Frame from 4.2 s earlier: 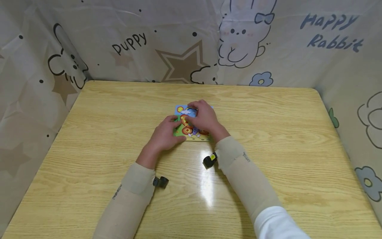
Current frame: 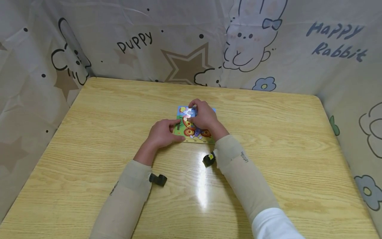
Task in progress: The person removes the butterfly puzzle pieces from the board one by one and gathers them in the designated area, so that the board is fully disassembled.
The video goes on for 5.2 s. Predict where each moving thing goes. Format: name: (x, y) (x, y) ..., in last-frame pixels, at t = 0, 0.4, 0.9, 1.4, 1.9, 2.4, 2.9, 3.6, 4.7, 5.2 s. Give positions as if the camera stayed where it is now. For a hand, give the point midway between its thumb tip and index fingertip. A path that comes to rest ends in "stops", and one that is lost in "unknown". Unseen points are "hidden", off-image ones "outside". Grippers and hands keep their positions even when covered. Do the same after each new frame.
puzzle piece with yellow sun: (186, 112) (186, 110) (185, 112) (185, 112) (186, 111) (187, 112) (192, 112) (209, 111) (228, 112) (229, 113)
right hand: (188, 113) (189, 113) (190, 113) (189, 114) (190, 115) (191, 115) (196, 114) (211, 114) (231, 114) (231, 114)

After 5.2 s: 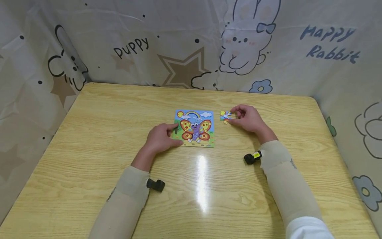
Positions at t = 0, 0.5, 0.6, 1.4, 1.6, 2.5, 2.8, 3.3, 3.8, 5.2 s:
right hand: (228, 117) (228, 117) (228, 117) (224, 115) (221, 116) (199, 115) (193, 115) (191, 117) (191, 119) (189, 120)

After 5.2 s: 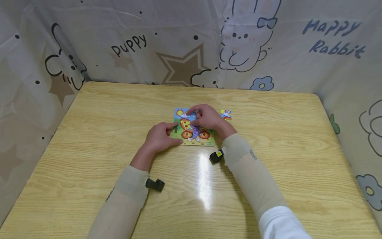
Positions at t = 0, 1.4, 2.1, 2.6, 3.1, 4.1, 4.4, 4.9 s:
puzzle piece with rainbow: (193, 115) (191, 116) (189, 118) (187, 119) (188, 120) (194, 121) (200, 121) (213, 122)
right hand: (188, 119) (190, 117) (191, 119) (191, 120) (191, 121) (198, 122) (204, 123) (216, 124)

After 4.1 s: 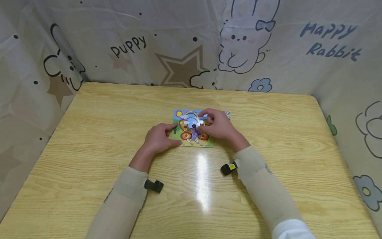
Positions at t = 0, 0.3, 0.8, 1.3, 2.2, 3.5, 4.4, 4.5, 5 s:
puzzle piece with rainbow: (193, 121) (200, 122) (211, 123) (223, 123) (239, 119) (238, 117) stops
right hand: (197, 123) (203, 124) (215, 125) (225, 124) (241, 120) (241, 117) (241, 117) (241, 117) (238, 119)

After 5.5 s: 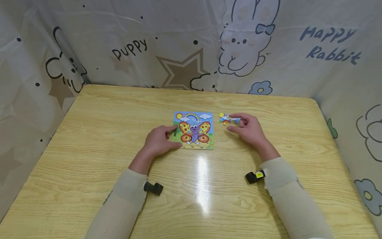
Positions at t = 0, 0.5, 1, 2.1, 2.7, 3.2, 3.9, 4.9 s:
right hand: (227, 122) (214, 120) (207, 120) (205, 123) (207, 123) (204, 123) (203, 125) (206, 127)

